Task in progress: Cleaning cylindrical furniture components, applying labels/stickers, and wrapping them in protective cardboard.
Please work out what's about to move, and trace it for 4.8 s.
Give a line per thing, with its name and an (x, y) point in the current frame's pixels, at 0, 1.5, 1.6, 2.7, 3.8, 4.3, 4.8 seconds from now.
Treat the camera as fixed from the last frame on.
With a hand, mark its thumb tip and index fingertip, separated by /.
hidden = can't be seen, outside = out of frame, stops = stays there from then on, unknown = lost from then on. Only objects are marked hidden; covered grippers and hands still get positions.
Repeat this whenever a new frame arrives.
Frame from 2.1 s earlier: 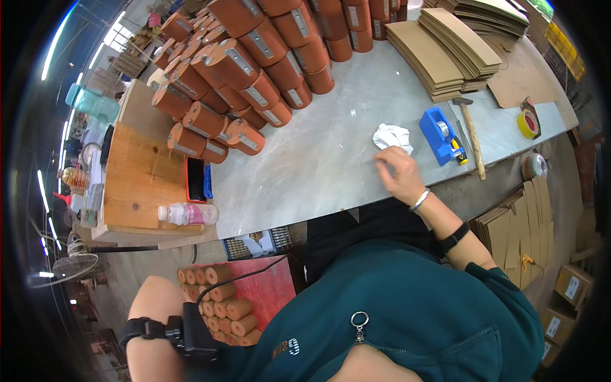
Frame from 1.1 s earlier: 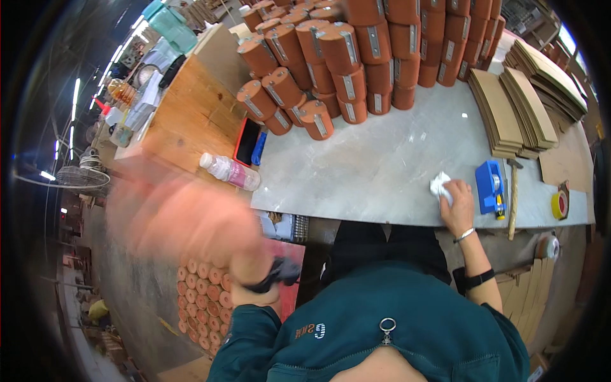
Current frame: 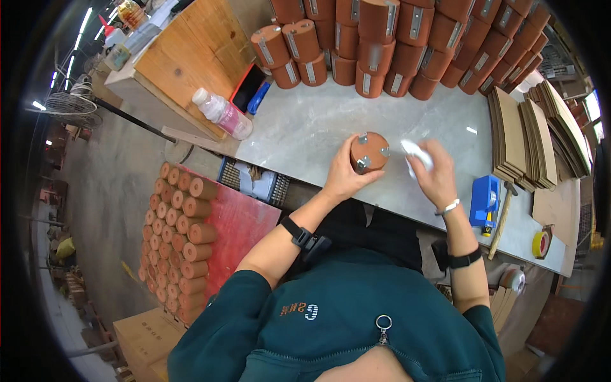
brown cylinder with metal strips: (369, 153) (376, 159) (375, 159) (376, 155) (365, 150) (361, 148) (353, 167)
white cloth: (416, 156) (382, 199) (381, 198) (411, 185) (378, 152) (394, 174) (420, 173)
left hand: (382, 174)/(360, 132) (380, 178)/(366, 140) (380, 179)/(366, 142) (382, 176)/(362, 131) (344, 126)/(377, 131) (333, 123)/(373, 130) (328, 138)/(372, 148)
right hand: (413, 159)/(418, 149) (380, 193)/(395, 154) (379, 193)/(394, 154) (405, 188)/(408, 166) (384, 167)/(382, 149) (389, 180)/(390, 165) (421, 163)/(428, 155)

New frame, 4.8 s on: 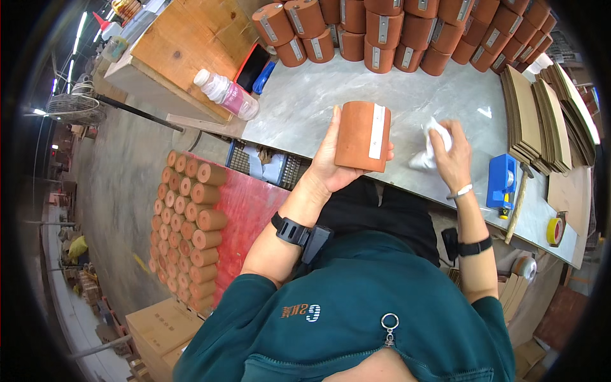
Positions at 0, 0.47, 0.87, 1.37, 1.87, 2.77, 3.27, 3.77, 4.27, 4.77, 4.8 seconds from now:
brown cylinder with metal strips: (363, 137) (361, 134) (377, 139) (371, 144) (372, 143) (359, 135) (356, 134) (365, 136) (369, 134) (362, 131) (364, 129)
white cloth: (433, 143) (439, 173) (389, 157) (390, 151) (431, 144) (431, 140) (437, 141) stops
thin metal blade: hidden hidden hidden hidden hidden (516, 196) hidden hidden hidden (534, 188) (536, 186)
left hand: (334, 107)/(382, 116) (329, 110)/(370, 116) (361, 116)/(386, 122) (358, 119)/(390, 128) (344, 116)/(382, 124) (340, 116)/(367, 120) (331, 116)/(367, 118) (344, 119)/(378, 121) (348, 117)/(380, 120) (337, 122)/(367, 117) (337, 119)/(367, 115)
right hand: (434, 132)/(441, 124) (438, 186)/(440, 167) (392, 158)/(398, 136) (388, 156)/(390, 141) (428, 143)/(435, 128) (435, 156)/(449, 139) (511, 196)/(512, 201) (511, 196)/(515, 197) (507, 198)/(516, 197) (530, 196)/(532, 198) (533, 191)/(535, 193)

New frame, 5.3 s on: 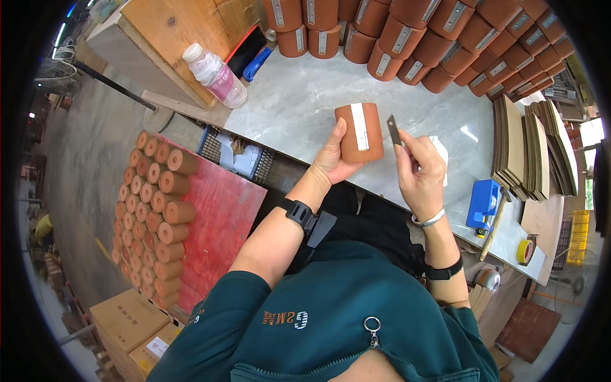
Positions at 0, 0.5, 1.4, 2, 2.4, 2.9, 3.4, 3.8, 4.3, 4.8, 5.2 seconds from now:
thin metal blade: (394, 133) (378, 124) (381, 137) (384, 147) (384, 152) (394, 138) (467, 188) stops
left hand: (338, 118)/(367, 115) (347, 118)/(372, 113) (350, 120)/(374, 116) (352, 120)/(373, 116) (349, 118)/(371, 115) (345, 113)/(371, 114) (346, 110)/(370, 114) (345, 110)/(375, 116) (346, 110)/(375, 116) (350, 112)/(378, 117) (350, 111)/(381, 117)
right hand: (402, 150)/(402, 135) (386, 141)/(385, 126) (391, 156)/(389, 141) (392, 165)/(391, 149) (394, 171)/(392, 155) (404, 157)/(405, 141) (463, 184)/(475, 173) (360, 164)/(373, 127) (359, 169)/(370, 126) (368, 169)/(376, 132) (374, 163)/(379, 135)

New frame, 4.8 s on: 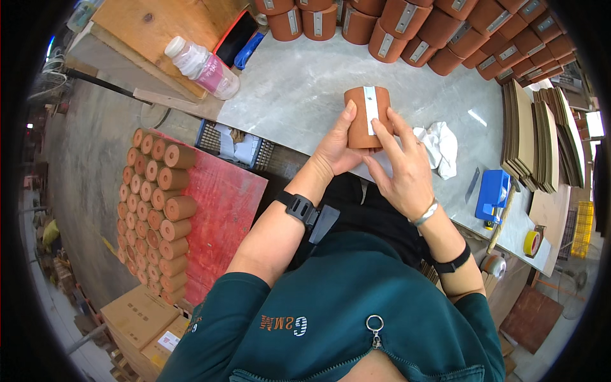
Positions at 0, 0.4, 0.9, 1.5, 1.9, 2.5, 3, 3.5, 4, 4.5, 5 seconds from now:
thin metal blade: (472, 185) (472, 185) (472, 185) (472, 172) (464, 180) (468, 177) (471, 179) (467, 162) (393, 119) (392, 117) (392, 126)
left hand: (349, 98)/(380, 102) (349, 98)/(384, 102) (348, 97)/(382, 100) (332, 94)/(366, 100) (332, 107)/(367, 111) (331, 96)/(367, 106) (341, 100)/(374, 106) (352, 111)/(376, 107) (356, 110)/(384, 106) stops
right hand: (371, 160)/(378, 121) (377, 154)/(382, 124) (381, 156)/(386, 124) (473, 179)/(475, 179) (463, 185)/(465, 186) (464, 184)/(469, 183) (472, 188)/(475, 185) (470, 164)/(471, 162) (404, 137)/(402, 121) (400, 136)/(400, 120) (403, 145)/(401, 129)

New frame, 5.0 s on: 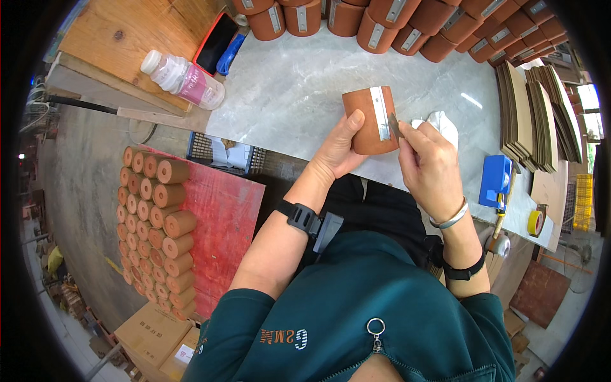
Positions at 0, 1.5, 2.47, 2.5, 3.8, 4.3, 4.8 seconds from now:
thin metal blade: (394, 126) (396, 130) (401, 154) (401, 153) (480, 166) stops
left hand: (358, 110)/(380, 100) (361, 112)/(379, 100) (367, 113)/(383, 103) (367, 113)/(384, 103) (366, 103)/(392, 105) stops
right hand: (405, 142)/(402, 126) (406, 146)/(403, 130) (407, 169)/(405, 152) (408, 168)/(406, 151) (394, 161)/(393, 147) (400, 128)/(406, 124) (393, 186)/(396, 158)

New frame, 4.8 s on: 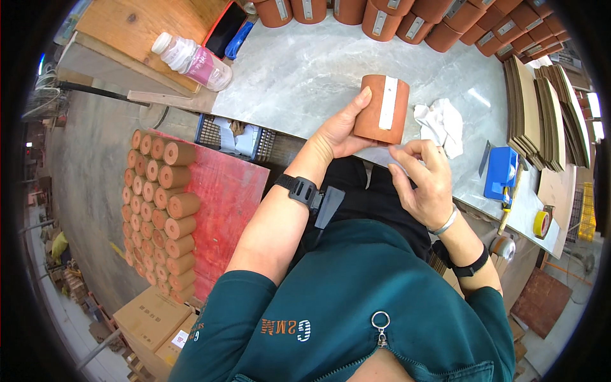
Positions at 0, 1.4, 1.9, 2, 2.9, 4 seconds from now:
brown cylinder with metal strips: (382, 109) (377, 116) (396, 131) (402, 130) (399, 146) (405, 113)
white cloth: (440, 125) (414, 137) (472, 147) (480, 168) stops
left hand: (365, 84)/(390, 92) (365, 95)/(385, 96) (403, 165)/(395, 100) (409, 167)/(398, 98) (383, 114)/(406, 115) (404, 138)/(395, 92)
right hand: (393, 168)/(395, 138) (394, 140)/(391, 120) (452, 149)/(467, 129) (441, 152)/(469, 123) (419, 151)/(416, 118) (410, 125)/(414, 97)

